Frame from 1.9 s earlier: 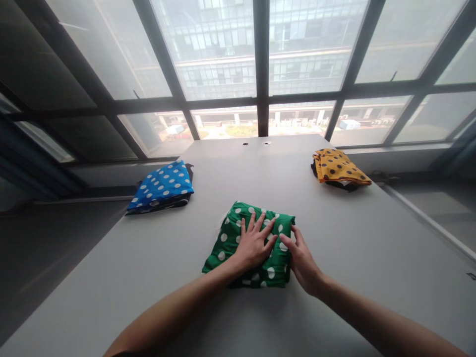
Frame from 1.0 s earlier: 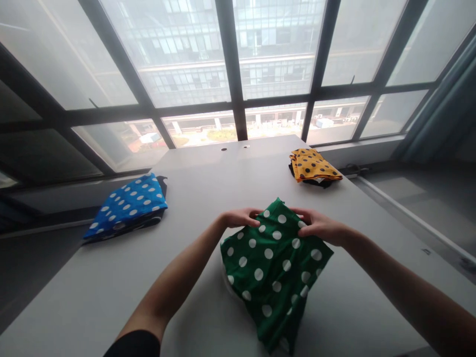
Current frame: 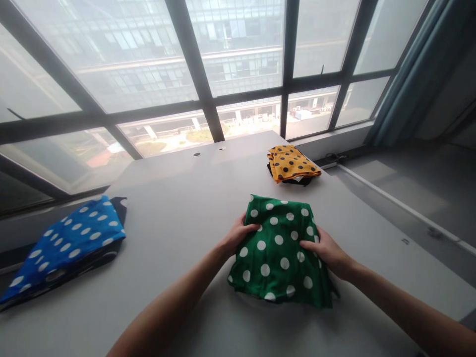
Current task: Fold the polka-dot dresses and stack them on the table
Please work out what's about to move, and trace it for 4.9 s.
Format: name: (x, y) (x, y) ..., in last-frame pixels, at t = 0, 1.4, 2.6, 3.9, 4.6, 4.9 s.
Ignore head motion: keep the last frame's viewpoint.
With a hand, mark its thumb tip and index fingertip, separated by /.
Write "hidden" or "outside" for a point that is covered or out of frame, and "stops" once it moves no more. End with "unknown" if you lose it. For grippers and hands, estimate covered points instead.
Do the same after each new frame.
green polka-dot dress: (281, 250) (284, 163) (280, 171) stops
blue polka-dot dress with white collar: (68, 243) (68, 243) (68, 243) (68, 243) (68, 243) (80, 244)
left hand: (262, 226)/(259, 212) (286, 171)/(275, 161) (208, 243)/(210, 231) (145, 238)/(147, 227) (116, 247)/(104, 239) (105, 250)/(104, 240)

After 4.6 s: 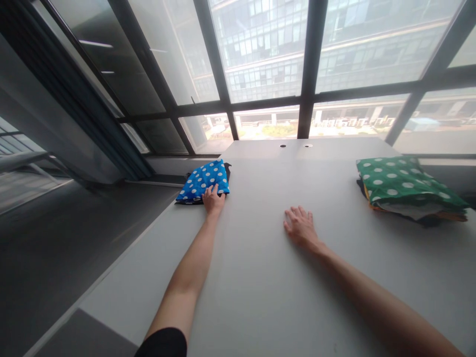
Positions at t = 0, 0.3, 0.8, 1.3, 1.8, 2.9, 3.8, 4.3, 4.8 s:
blue polka-dot dress with white collar: (206, 181) (205, 182) (206, 181) (205, 181) (205, 181) (225, 194) (282, 215) (274, 219) (270, 220)
left hand: (223, 193)/(218, 185) (218, 191)/(218, 185) (218, 192)/(217, 185) (218, 192)/(217, 185) (221, 193)/(217, 184) (244, 193)/(249, 188) (283, 214)/(283, 206) (260, 205)/(258, 199) (254, 199)/(255, 199)
right hand: (287, 222)/(285, 213) (286, 222)/(285, 213) (287, 222)/(285, 213) (286, 222)/(285, 213) (286, 222)/(284, 213) (287, 222)/(285, 213) (300, 203)/(298, 198) (297, 205)/(294, 206) (306, 203)/(300, 199)

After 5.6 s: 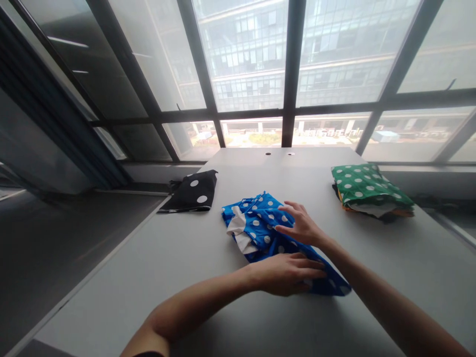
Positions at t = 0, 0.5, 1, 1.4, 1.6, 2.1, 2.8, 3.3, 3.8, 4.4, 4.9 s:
blue polka-dot dress with white collar: (271, 234) (276, 239) (301, 245) (298, 243) (296, 243) (292, 242) (295, 233) (285, 231) (279, 235) (281, 230) (272, 234)
left hand: (313, 290)/(330, 279) (285, 258)/(293, 261) (262, 238)/(268, 231) (267, 250)/(280, 240) (265, 252)/(276, 237) (256, 240)/(250, 213) (293, 256)/(297, 247) (258, 246)/(265, 226) (244, 205)/(239, 193) (266, 209)/(264, 199) (265, 185)/(264, 184)
right hand: (277, 225)/(278, 208) (285, 211)/(278, 208) (351, 238)/(336, 231) (308, 281)/(294, 251) (299, 283)/(288, 250) (287, 264)/(286, 253) (338, 189)/(338, 194) (346, 204)/(345, 208) (338, 251)/(353, 273) (299, 261)/(289, 241) (292, 245)/(284, 232)

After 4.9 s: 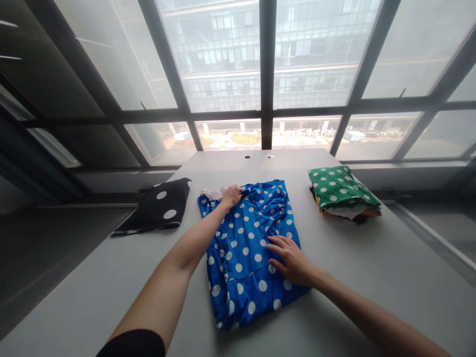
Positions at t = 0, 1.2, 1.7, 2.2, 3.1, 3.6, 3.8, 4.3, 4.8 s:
blue polka-dot dress with white collar: (251, 248) (256, 254) (264, 211) (266, 199) (262, 238) (261, 239) (263, 246) (271, 260) (269, 250)
left hand: (243, 193)/(243, 192) (269, 249)/(257, 225) (267, 207)/(268, 196) unknown
right hand: (271, 261)/(263, 247) (277, 314)/(273, 293) (269, 239)/(268, 227) (293, 218)/(286, 211) (324, 268)/(318, 251) (306, 306)/(293, 295) (324, 293)/(327, 295) (346, 293)/(337, 277) (332, 274)/(331, 253)

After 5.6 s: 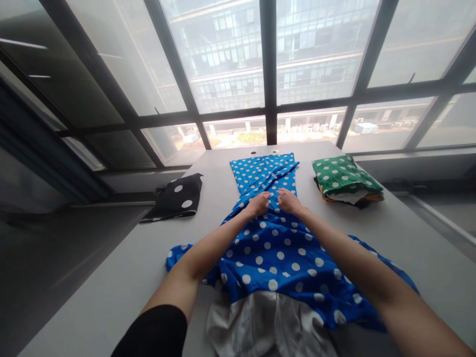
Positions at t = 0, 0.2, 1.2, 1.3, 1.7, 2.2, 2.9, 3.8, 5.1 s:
blue polka-dot dress with white collar: (271, 233) (267, 228) (267, 228) (267, 227) (268, 230) (268, 228) (260, 230) (261, 214) (259, 234)
left hand: (269, 200)/(273, 195) (259, 189)/(257, 185) unknown
right hand: (277, 196)/(275, 192) (278, 201)/(279, 192) (287, 192)/(291, 186) (287, 192)/(291, 185) (287, 194)/(286, 187) (288, 192)/(289, 185) (276, 210)/(281, 200) (272, 196)/(275, 190) unknown

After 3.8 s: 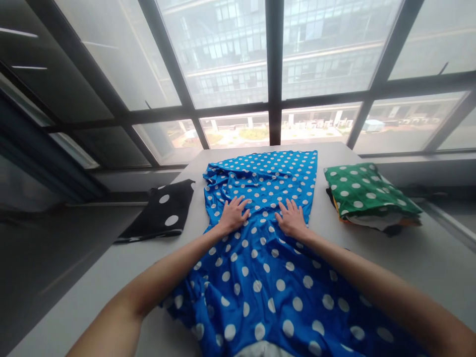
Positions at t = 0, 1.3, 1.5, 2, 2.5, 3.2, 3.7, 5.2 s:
blue polka-dot dress with white collar: (262, 233) (258, 253) (258, 253) (261, 258) (261, 225) (264, 227) (261, 249) (263, 261)
left hand: (249, 210)/(249, 200) (206, 168)/(199, 164) (234, 190)/(230, 181) (242, 232)/(239, 216) (244, 193)/(242, 185) (235, 239)/(243, 229) (215, 301)/(216, 274) (260, 345)/(267, 301)

